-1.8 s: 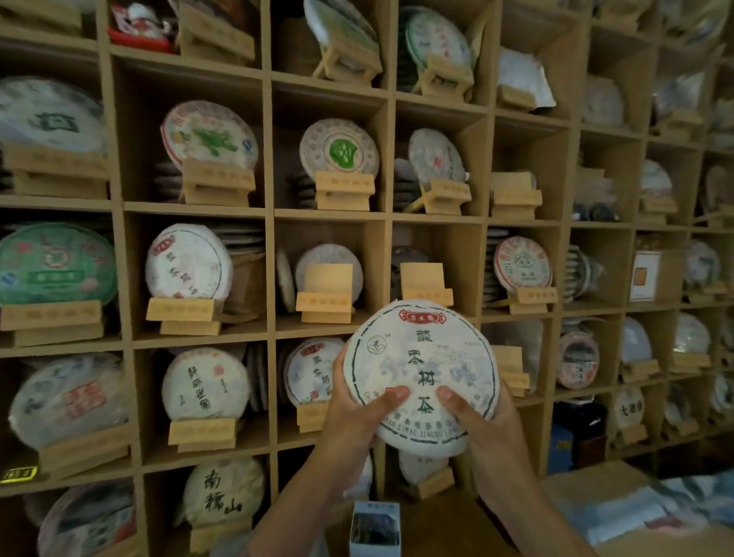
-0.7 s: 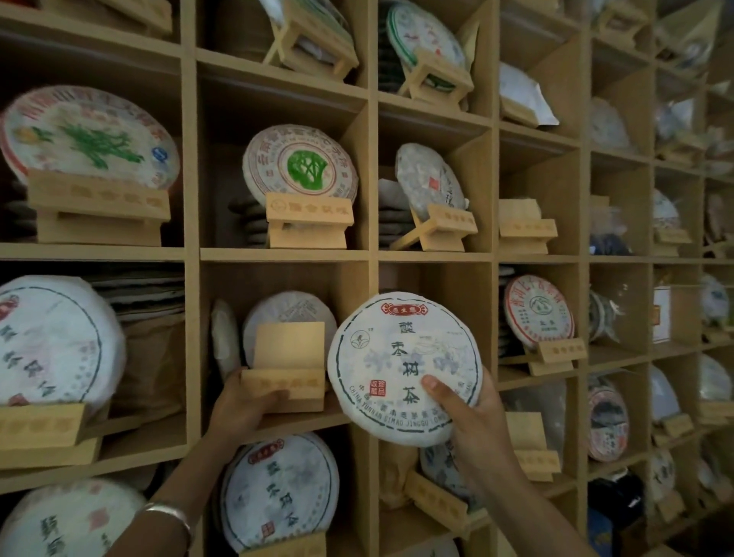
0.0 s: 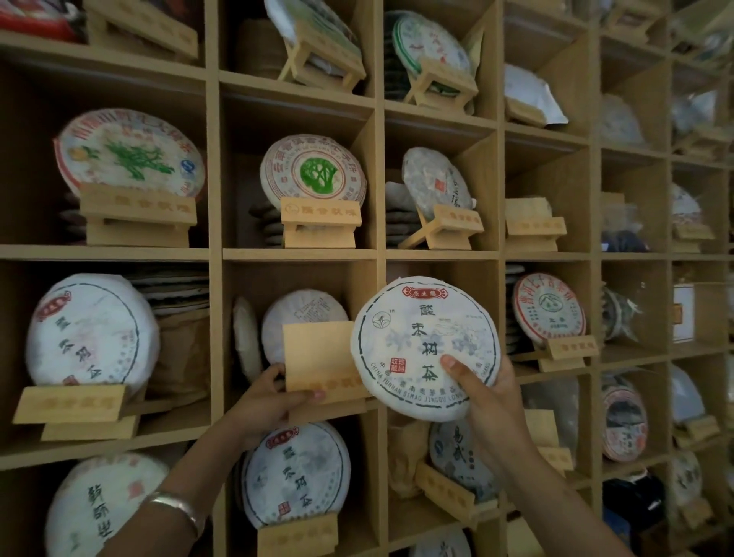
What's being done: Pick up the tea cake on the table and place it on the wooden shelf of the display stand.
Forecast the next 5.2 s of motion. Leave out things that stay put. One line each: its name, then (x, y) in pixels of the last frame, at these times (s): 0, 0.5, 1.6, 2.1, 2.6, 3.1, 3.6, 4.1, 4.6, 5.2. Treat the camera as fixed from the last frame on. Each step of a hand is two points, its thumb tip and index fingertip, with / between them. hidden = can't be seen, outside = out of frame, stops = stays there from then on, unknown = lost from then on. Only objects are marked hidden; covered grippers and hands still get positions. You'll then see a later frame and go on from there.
white paper-wrapped tea cake: (425, 348) (469, 311) (428, 332) (415, 341) (419, 347) (397, 367) (361, 362) (336, 323) (310, 319) (306, 327)
wooden tea cake stand: (325, 368) (413, 397) (435, 417) (425, 424) (433, 440) (417, 463) (374, 456) (340, 398) (314, 379) (308, 382)
left hand: (325, 397)/(305, 370) (403, 424)/(386, 380) (426, 421)/(399, 374) (415, 425)/(388, 384) (355, 323)/(315, 305) (358, 318)/(372, 316) (309, 321)/(308, 311) (295, 385)/(286, 358) (293, 373)/(279, 352) (290, 374)/(278, 352)
right hand: (441, 364)/(462, 332) (487, 330)/(510, 295) (463, 351)/(462, 330) (484, 375)/(479, 372) (456, 418)/(448, 388) (432, 427)/(432, 406) (397, 435)/(392, 404) (358, 379)/(362, 362) (330, 356)/(332, 353) (319, 363)/(325, 360)

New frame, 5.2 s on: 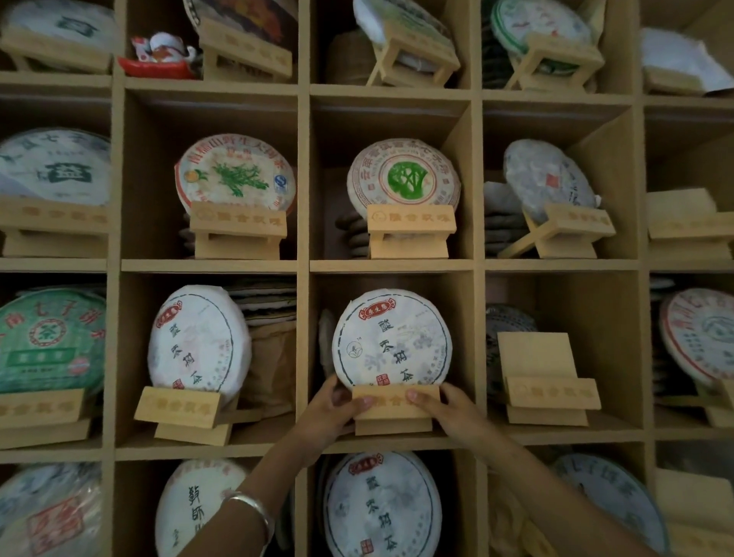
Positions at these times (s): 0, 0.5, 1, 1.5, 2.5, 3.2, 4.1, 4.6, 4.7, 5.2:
left hand: (375, 397)/(362, 371) (369, 392)/(362, 379) (370, 391)/(354, 380) (384, 502)/(368, 462) unknown
right hand: (406, 388)/(413, 385) (404, 388)/(413, 379) (411, 397)/(424, 385) outside/(585, 539) unknown

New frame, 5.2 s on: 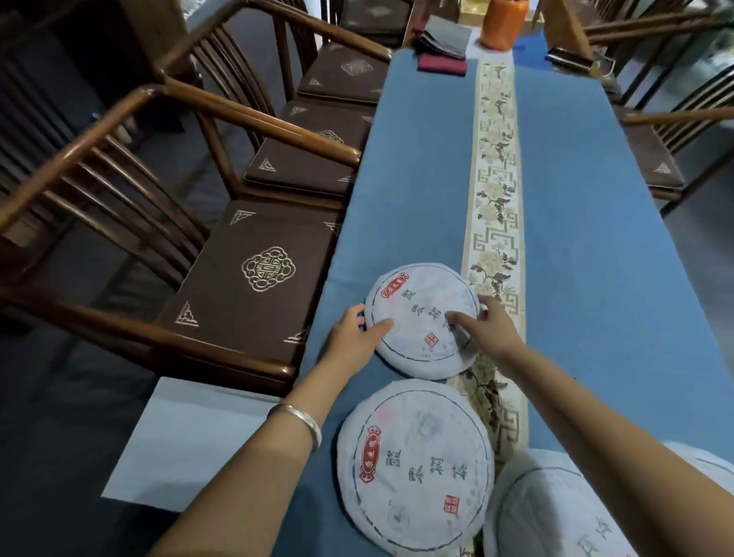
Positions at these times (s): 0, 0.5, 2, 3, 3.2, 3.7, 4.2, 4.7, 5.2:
white paper-wrapped tea cake: (423, 319) (425, 296) hidden hidden hidden hidden hidden hidden hidden
left hand: (394, 321)/(377, 311) (391, 292)/(375, 273) unknown
right hand: (447, 315)/(469, 301) (454, 300)/(481, 286) unknown

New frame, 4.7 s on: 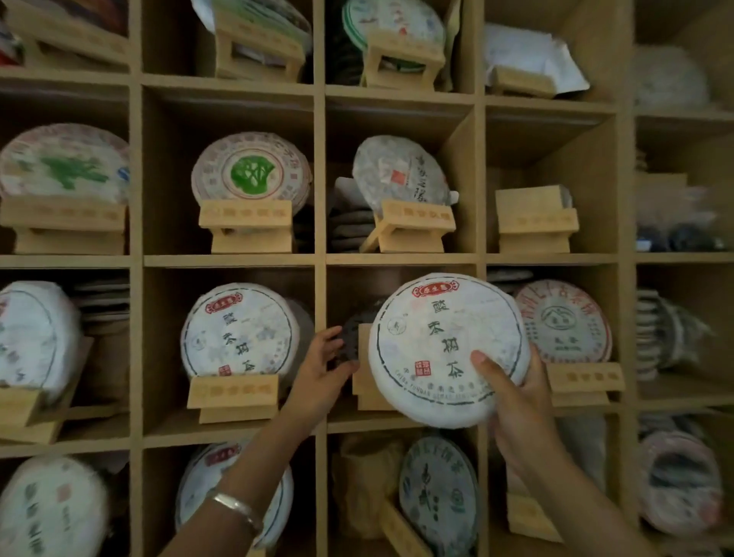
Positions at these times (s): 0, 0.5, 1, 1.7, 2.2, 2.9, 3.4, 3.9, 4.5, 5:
white paper-wrapped tea cake: (448, 349) (482, 344) (503, 338) (518, 332) (487, 347) (459, 377) (456, 383) (450, 396) (466, 400) (452, 400)
wooden tea cake stand: (368, 373) (385, 368) (394, 378) (466, 432) (470, 433) (461, 461) (465, 472) (458, 487) (471, 497) (458, 506)
left hand: (358, 359)/(345, 329) (391, 374)/(359, 358) (401, 389)/(369, 362) (464, 444)/(433, 389) (463, 434)/(429, 377) (455, 464)/(415, 406) (456, 475)/(413, 417) (449, 494)/(409, 430) (381, 422)/(359, 408) (395, 393)/(364, 349)
right hand: (472, 358)/(498, 322) (508, 355)/(534, 318) (530, 350)/(557, 313) (546, 346)/(567, 306) (519, 348)/(531, 311) (532, 361)/(543, 352) (522, 400)/(516, 377) (493, 479)/(485, 448) (513, 478)/(485, 459) (492, 478)/(474, 454)

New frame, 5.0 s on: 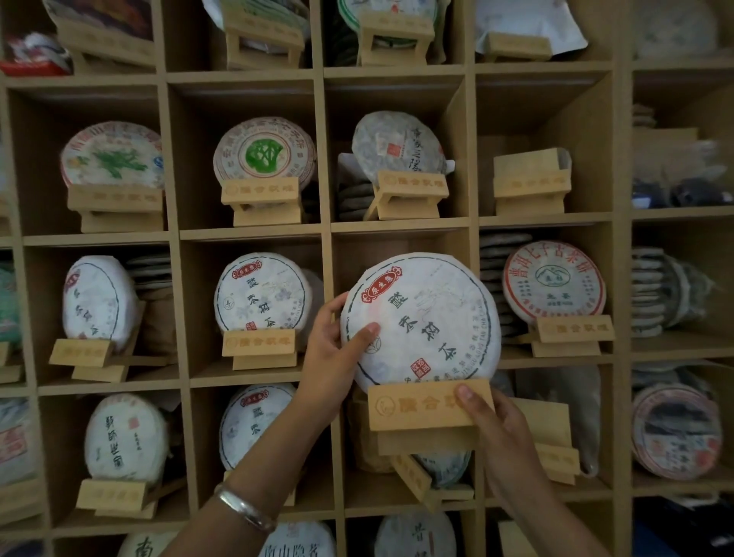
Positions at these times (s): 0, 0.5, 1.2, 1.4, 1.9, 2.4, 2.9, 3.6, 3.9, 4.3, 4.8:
white paper-wrapped tea cake: (421, 328) (409, 320) (395, 274) (394, 282) (396, 288) (396, 286) (392, 285) hidden hidden hidden hidden
wooden tea cake stand: (429, 413) (418, 397) (402, 332) (400, 336) (399, 338) (400, 336) (397, 337) hidden hidden hidden hidden
left hand: (377, 326)/(356, 296) (362, 313)/(347, 304) (379, 331)/(368, 314) (381, 335)/(370, 318) (380, 333)/(370, 319) (377, 332)/(360, 320) (376, 376)/(371, 360) outside unknown
right hand: (455, 390)/(446, 377) (442, 371)/(434, 369) (422, 315)/(417, 313) (419, 321)/(416, 321) (414, 324)/(413, 325) (415, 322)/(418, 321) (468, 374)/(461, 368) outside unknown

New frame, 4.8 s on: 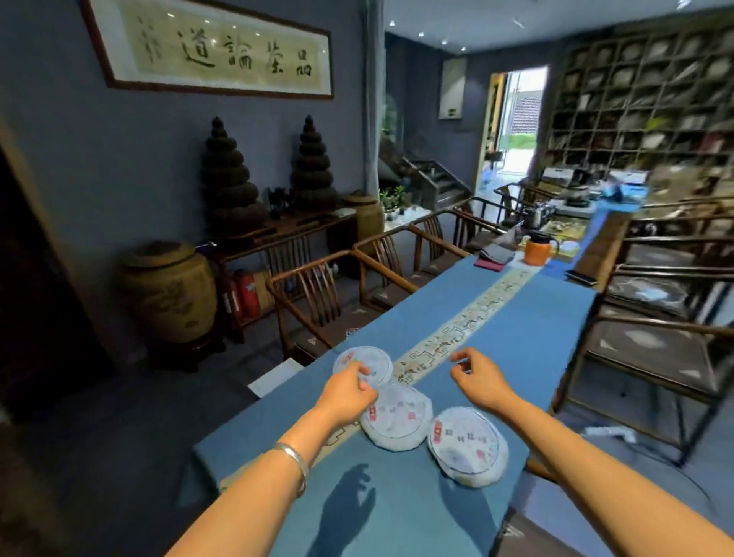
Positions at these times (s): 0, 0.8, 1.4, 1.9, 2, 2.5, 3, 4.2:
white tea cake with stained wrapper: (468, 444) (468, 444) (467, 445) (474, 450) (474, 436) (416, 376) outside hidden
left hand: (369, 390)/(369, 374) (438, 446)/(422, 434) (454, 439)/(432, 432) (467, 445)/(439, 427) (467, 433)/(439, 413) (412, 377)/(376, 348) outside unknown
right hand: (457, 369)/(450, 362) (477, 419)/(487, 404) (478, 429)/(491, 437) (484, 429)/(492, 445) (484, 417)/(487, 428) (433, 357)/(436, 361) (0, 402)/(79, 364) unknown

